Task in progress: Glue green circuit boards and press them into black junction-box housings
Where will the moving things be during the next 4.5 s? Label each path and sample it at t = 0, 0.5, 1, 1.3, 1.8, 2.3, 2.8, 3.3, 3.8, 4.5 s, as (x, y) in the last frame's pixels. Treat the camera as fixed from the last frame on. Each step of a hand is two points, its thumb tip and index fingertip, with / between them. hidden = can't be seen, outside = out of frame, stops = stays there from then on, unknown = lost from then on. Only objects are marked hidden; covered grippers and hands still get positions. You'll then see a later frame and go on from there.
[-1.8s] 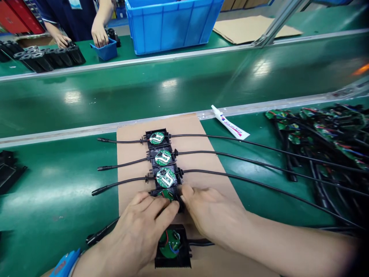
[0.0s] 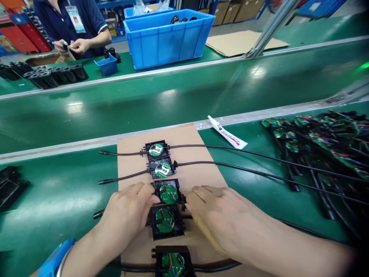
left hand: (152, 194)/(152, 199) (150, 191)/(153, 193) (142, 194)/(148, 192) (142, 203)/(158, 183) (150, 197)/(161, 186) (156, 200)/(169, 202) (155, 204)/(173, 193) (160, 205)/(176, 190) (140, 171)/(143, 170) (146, 169)/(146, 174)
right hand: (202, 211)/(197, 216) (186, 199)/(177, 194) (183, 197)/(172, 193) (182, 199)/(172, 194) (190, 200)/(180, 195) (187, 189)/(188, 197) (185, 189)/(183, 195) (185, 186)/(181, 192) (185, 164)/(181, 162) (179, 171)/(179, 173)

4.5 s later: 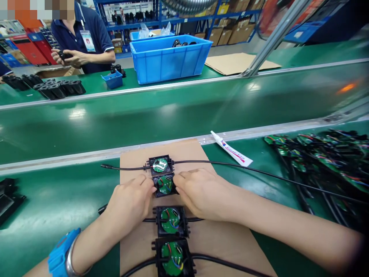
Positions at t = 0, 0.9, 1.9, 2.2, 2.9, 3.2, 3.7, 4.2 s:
left hand: (149, 187)/(149, 192) (150, 187)/(152, 192) (148, 189)/(154, 189) (145, 188)/(152, 191) (159, 193)/(163, 192) (159, 197)/(167, 196) (156, 199)/(172, 189) (157, 200)/(173, 184)
right hand: (184, 191)/(184, 193) (178, 195)/(171, 192) (177, 194)/(171, 193) (176, 195)/(170, 194) (180, 196)/(171, 193) (187, 194)/(187, 197) (184, 185)/(182, 189) (180, 185)/(177, 185)

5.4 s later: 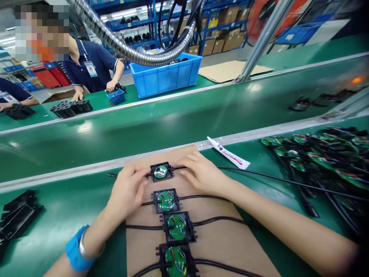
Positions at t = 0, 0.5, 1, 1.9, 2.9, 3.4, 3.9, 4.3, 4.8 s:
round green circuit board with cables in black housing: (161, 172) (161, 175) (161, 174) (160, 174) (163, 175) (164, 175) (165, 175) (165, 173) (155, 177)
left hand: (145, 184)/(152, 175) (146, 176)/(147, 178) (149, 174)/(148, 177) (145, 182)/(147, 182) (153, 187)/(163, 185) (154, 187)/(163, 181) (155, 188)/(167, 175) (161, 187)/(170, 176) (145, 180)/(148, 181)
right hand: (182, 174)/(176, 173) (179, 176)/(180, 181) (171, 171)/(167, 172) (171, 179)/(169, 181) (175, 174)/(175, 178) (175, 172)/(176, 178) (173, 172)/(178, 178) (176, 171)/(176, 178) (159, 185)/(157, 180)

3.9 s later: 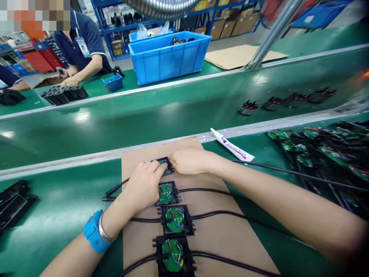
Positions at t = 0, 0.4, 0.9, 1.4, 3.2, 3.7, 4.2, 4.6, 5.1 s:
round green circuit board with cables in black housing: (164, 165) (164, 164) (154, 168) (156, 172) hidden hidden hidden hidden hidden
round green circuit board with cables in black housing: (166, 192) (166, 192) (166, 192) (160, 198) hidden hidden hidden hidden hidden
black plastic housing: hidden hidden hidden hidden hidden outside (21, 244) (41, 216) (93, 199)
black plastic housing: hidden hidden hidden hidden hidden outside (60, 191) (167, 200) (191, 213)
black plastic housing: hidden hidden hidden hidden hidden outside (77, 199) (163, 210) (150, 220)
black plastic housing: hidden hidden hidden hidden hidden hidden (76, 219) (186, 244) (215, 243)
left hand: (153, 180)/(166, 166) (160, 178)/(169, 167) (144, 170)/(147, 172) (143, 194)/(141, 193) (81, 152)/(77, 144) (8, 272)/outside (22, 265)/(16, 234) (30, 230)/(36, 210) unknown
right hand: (173, 163)/(178, 169) (176, 162)/(176, 169) (158, 176)/(156, 171) (163, 199)/(158, 183) (115, 117)/(115, 117) outside (74, 212)/(73, 214) (180, 232)/(165, 233) (162, 261)/(160, 248)

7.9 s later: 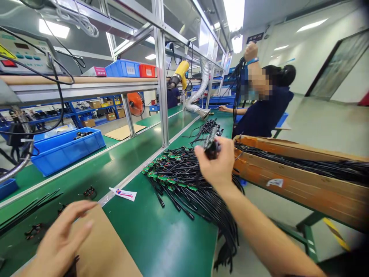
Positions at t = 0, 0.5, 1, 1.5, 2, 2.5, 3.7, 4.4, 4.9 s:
bunch of green circuit boards with cables: (210, 144) hidden outside hidden hidden hidden outside outside outside
round green circuit board with cables: hidden hidden hidden hidden hidden hidden outside (54, 261) (28, 275)
right hand: (198, 149)/(207, 140) (135, 270)/(122, 240) (123, 232)/(118, 204) (64, 242)/(72, 231) (35, 271)/(44, 261) outside (134, 231)/(124, 221) (80, 246)/(78, 243) outside

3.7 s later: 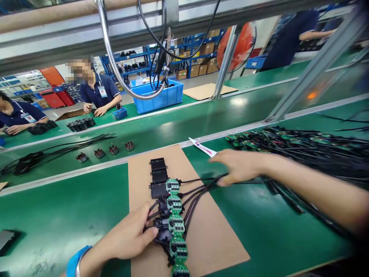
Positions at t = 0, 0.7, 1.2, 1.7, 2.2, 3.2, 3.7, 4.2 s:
bunch of green circuit boards with cables: (176, 225) (166, 200) (166, 200) (166, 200) (166, 200) (166, 200) (166, 200) (160, 243)
round green circuit board with cables: (172, 185) (160, 162) (154, 160) stops
round green circuit board with cables: hidden (172, 208) (172, 207) (160, 177) (160, 177) (158, 173) stops
round green circuit board with cables: hidden (174, 223) (174, 223) (174, 223) (174, 223) (160, 189) stops
left hand: (151, 232)/(158, 214) (139, 167)/(139, 170) (154, 207)/(154, 206) (145, 177)/(146, 180) (145, 181)/(146, 181) (144, 191)/(144, 194) (144, 210)/(142, 209) (159, 252)/(157, 241)
right hand: (226, 179)/(215, 167) (170, 164)/(169, 161) (172, 209)/(176, 198) (175, 171)/(173, 173) (176, 173)/(173, 176) (175, 183)/(168, 184) (173, 221)/(175, 220) (175, 255)/(180, 253)

